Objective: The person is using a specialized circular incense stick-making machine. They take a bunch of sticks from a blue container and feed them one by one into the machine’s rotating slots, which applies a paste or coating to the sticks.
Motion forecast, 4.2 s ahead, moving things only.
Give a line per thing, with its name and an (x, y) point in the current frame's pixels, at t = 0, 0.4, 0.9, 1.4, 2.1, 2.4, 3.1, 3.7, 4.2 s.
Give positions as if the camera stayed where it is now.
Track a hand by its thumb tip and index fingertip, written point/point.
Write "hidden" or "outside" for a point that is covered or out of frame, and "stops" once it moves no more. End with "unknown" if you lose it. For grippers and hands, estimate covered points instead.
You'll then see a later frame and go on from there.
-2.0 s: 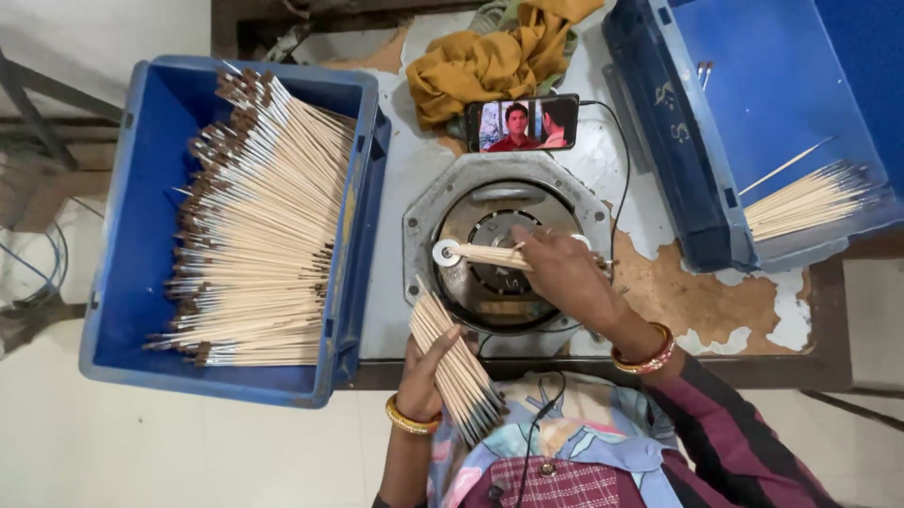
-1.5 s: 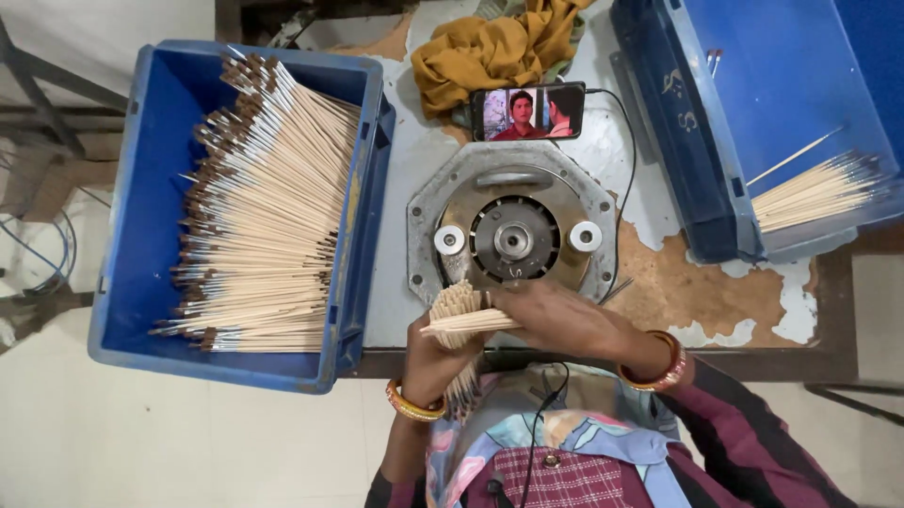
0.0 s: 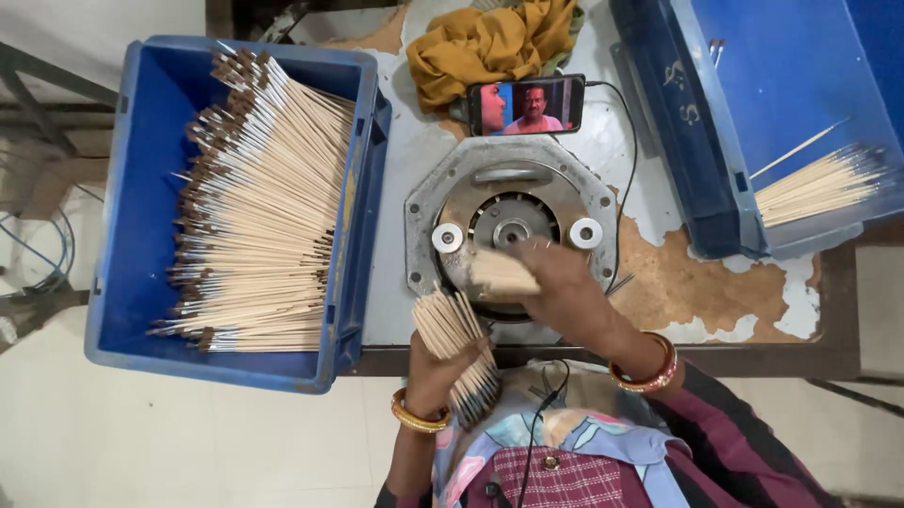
bundle of wooden paintbrushes: (456, 353) (464, 351) (457, 345) (464, 346) (467, 351) (454, 346) (462, 349) (472, 353) (477, 367)
small bunch of wooden paintbrushes: (520, 277) (533, 251) (492, 316) (524, 238) (525, 249) (526, 237) (527, 245) (546, 257) (544, 276)
left hand: (477, 337)/(467, 316) (481, 326)/(475, 319) (477, 337)/(472, 311) (462, 326)/(465, 318) (477, 330)/(474, 317) (466, 334)/(463, 320) (468, 328)/(463, 313) (492, 346)/(484, 328) (503, 365)/(485, 337)
right hand: (523, 275)/(513, 235) (542, 247)/(526, 225) (501, 314)/(482, 287) (531, 247)/(522, 225) (536, 245)/(521, 226) (527, 251)/(512, 219) (534, 249)/(518, 217) (523, 283)/(532, 285) (517, 302)/(528, 299)

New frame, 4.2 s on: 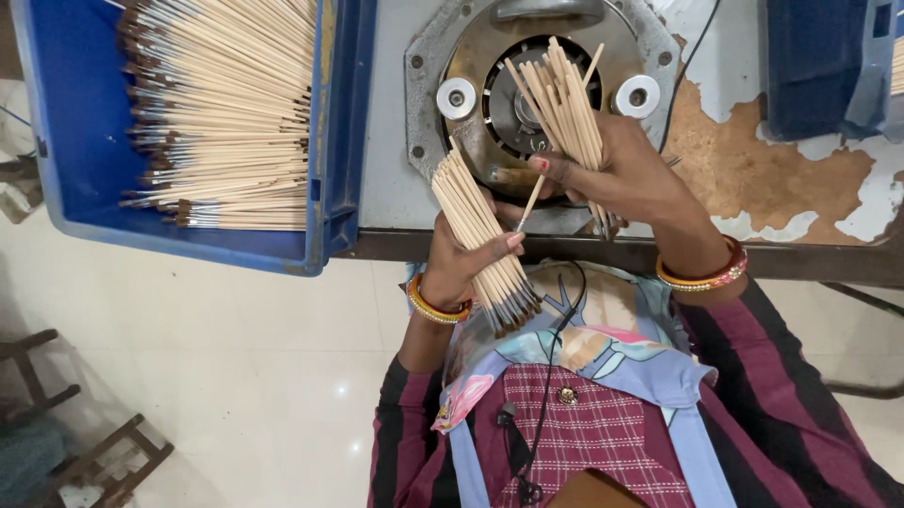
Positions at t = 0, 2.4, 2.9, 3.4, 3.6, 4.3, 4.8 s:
bundle of wooden paintbrushes: hidden (196, 143) (178, 128) (139, 121) (133, 118) (459, 233) (466, 262)
left hand: (514, 239)/(496, 208) (247, 143)/(244, 147) (241, 124)/(203, 84) (127, 81)/(57, 73) (115, 74)/(56, 78) (457, 201)/(449, 171) (474, 236)/(473, 198)

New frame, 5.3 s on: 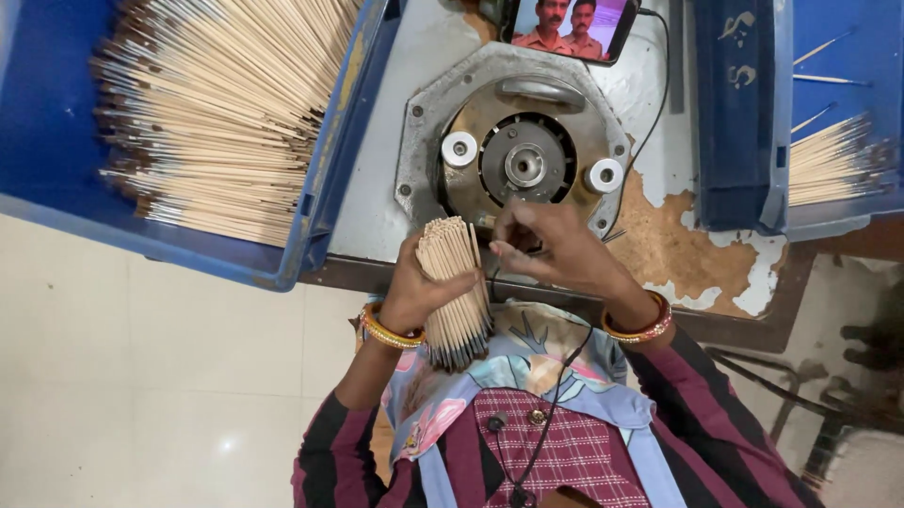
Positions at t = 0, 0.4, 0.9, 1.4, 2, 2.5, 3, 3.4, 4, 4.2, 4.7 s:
bundle of wooden paintbrushes: (455, 291) (459, 279) (427, 291) (446, 289) (420, 291) (448, 273) (423, 297) (439, 276) (440, 285) (443, 274) (434, 283)
small bunch of wooden paintbrushes: hidden (514, 236) (548, 158) (558, 218) (530, 153) (497, 243) (518, 170) (519, 222) (566, 154) (507, 221) (522, 160)
left hand: (479, 279)/(467, 236) (480, 266)/(469, 230) (434, 255)/(433, 241) (472, 275)/(461, 242) (418, 240)/(419, 233) (474, 264)/(469, 220) (431, 260)/(427, 239) (472, 253)/(464, 218) (459, 259)/(450, 226) (475, 261)/(473, 212) (446, 248)/(442, 231)
right hand: (490, 258)/(501, 240) (510, 232)/(519, 222) (552, 164)/(550, 158) (529, 213)/(528, 200) (539, 169)/(536, 150) (522, 246)/(511, 219) (534, 174)/(532, 155) (535, 233)/(538, 219) (523, 189)/(521, 178) (530, 232)/(527, 217) (535, 167)/(529, 150)

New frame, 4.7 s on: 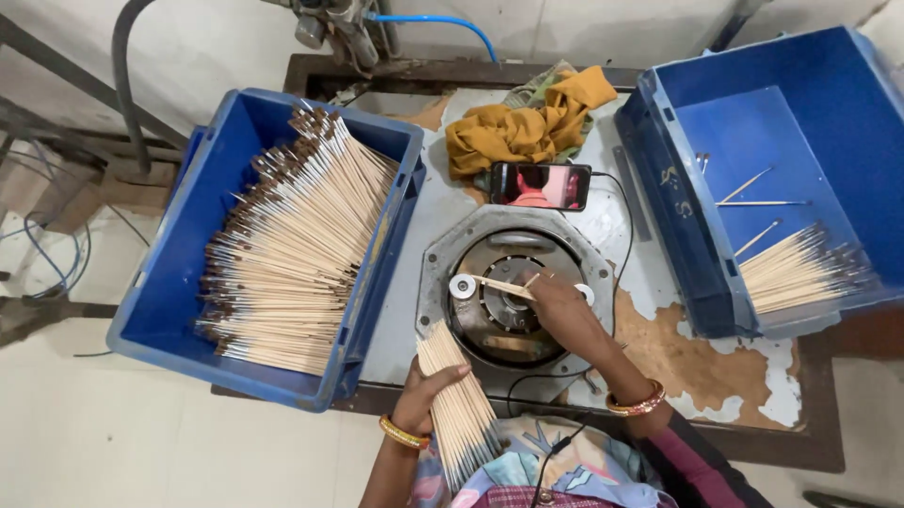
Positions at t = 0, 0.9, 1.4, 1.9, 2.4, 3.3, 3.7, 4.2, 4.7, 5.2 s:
bundle of wooden paintbrushes: (456, 401) (465, 390) (462, 398) (470, 378) (462, 397) (465, 393) (467, 382) (464, 389) (462, 390) (463, 379)
small bunch of wooden paintbrushes: (520, 291) (536, 287) (533, 290) (495, 354) (529, 290) (524, 287) (555, 320) (528, 290) (524, 291) (494, 352)
left hand: (464, 367)/(461, 353) (475, 366)/(468, 348) (465, 355)/(464, 346) (496, 366)/(486, 332) (467, 365)/(463, 352) (473, 366)/(467, 350) (485, 362)/(478, 337) (475, 364)/(467, 346) (466, 349)/(462, 340) (486, 370)/(480, 336)
right hand: (531, 295)/(524, 282) (531, 294)/(524, 289) (550, 297)/(539, 270) (518, 354)/(505, 328) (540, 294)/(531, 283) (536, 292)/(529, 282) (554, 328)/(557, 307) (531, 303)/(528, 279) (547, 294)/(539, 283) (512, 353)/(495, 326)

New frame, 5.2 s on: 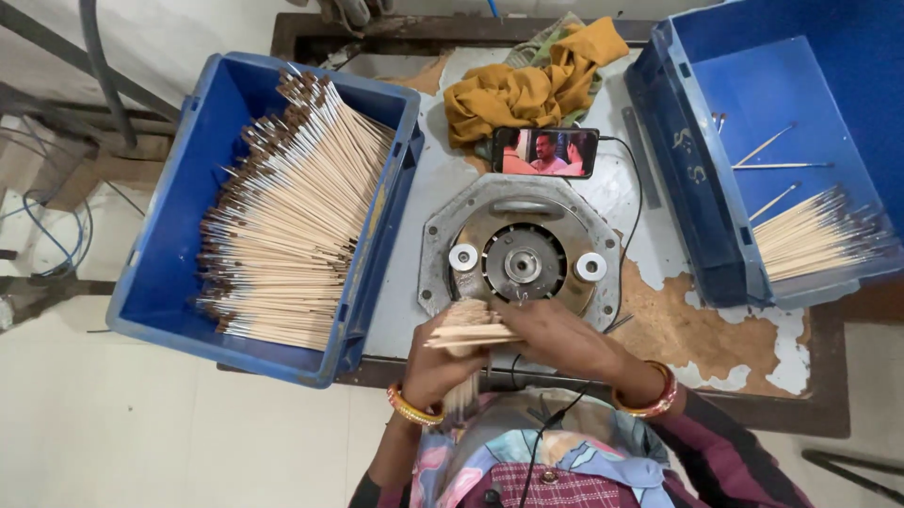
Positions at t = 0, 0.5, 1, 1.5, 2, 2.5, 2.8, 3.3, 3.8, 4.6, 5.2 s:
bundle of wooden paintbrushes: (463, 361) (459, 380) (467, 361) (465, 374) (469, 378) (469, 357) (469, 374) (468, 359) (458, 372) (461, 374) (467, 363)
small bunch of wooden paintbrushes: (494, 334) (521, 268) (568, 270) (531, 287) (531, 271) (512, 324) (529, 273) (503, 331) (527, 267) stops
left hand: (487, 352)/(480, 318) (462, 344)/(461, 330) (481, 339)/(472, 314) (479, 348)/(470, 327) (466, 332)/(467, 323) (492, 348)/(484, 313) (468, 330)/(464, 317) (493, 353)/(485, 315) (464, 342)/(461, 329) (464, 345)/(463, 332) (476, 332)/(470, 314)
right hand: (513, 334)/(496, 308) (536, 273)/(528, 259) (558, 288)/(552, 268) (521, 302)/(517, 274) (548, 270)/(539, 253) (530, 333)/(516, 299) (549, 275)/(538, 249) (519, 336)/(509, 310) (541, 277)/(532, 253) (539, 272)/(529, 249) (556, 272)/(543, 252)

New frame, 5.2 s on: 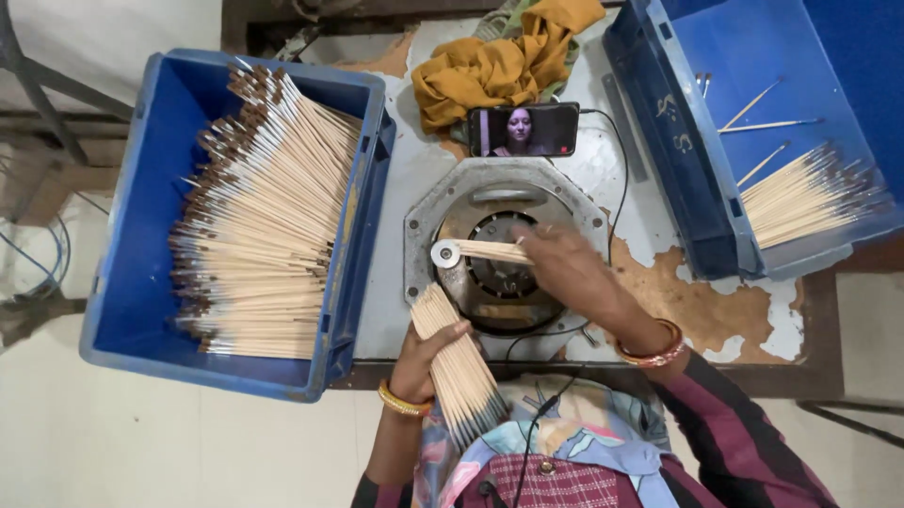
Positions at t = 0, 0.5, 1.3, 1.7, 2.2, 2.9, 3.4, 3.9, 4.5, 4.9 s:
bundle of wooden paintbrushes: (456, 364) (458, 363) (462, 373) (467, 376) (456, 355) (459, 372) (457, 370) (456, 354) (456, 362) (451, 344)
small bunch of wooden paintbrushes: (514, 254) (489, 324) (499, 312) (518, 257) (488, 327) (514, 272) (519, 266) (492, 329) (513, 253) (542, 257)
left hand: (463, 331)/(456, 312) (476, 350)/(467, 319) (477, 350)/(472, 325) (463, 334)/(463, 322) (482, 349)/(470, 314) (467, 346)/(458, 326) (464, 339)/(461, 323) (479, 349)/(467, 318) (465, 341)/(456, 322) (476, 335)/(464, 316)
right hand: (540, 262)/(525, 243) (512, 327)/(489, 295) (506, 323)/(494, 292) (531, 262)/(519, 236) (502, 335)/(487, 309) (516, 289)/(511, 260) (534, 263)/(521, 239) (514, 331)/(488, 303) (517, 266)/(507, 240) (543, 276)/(530, 245)

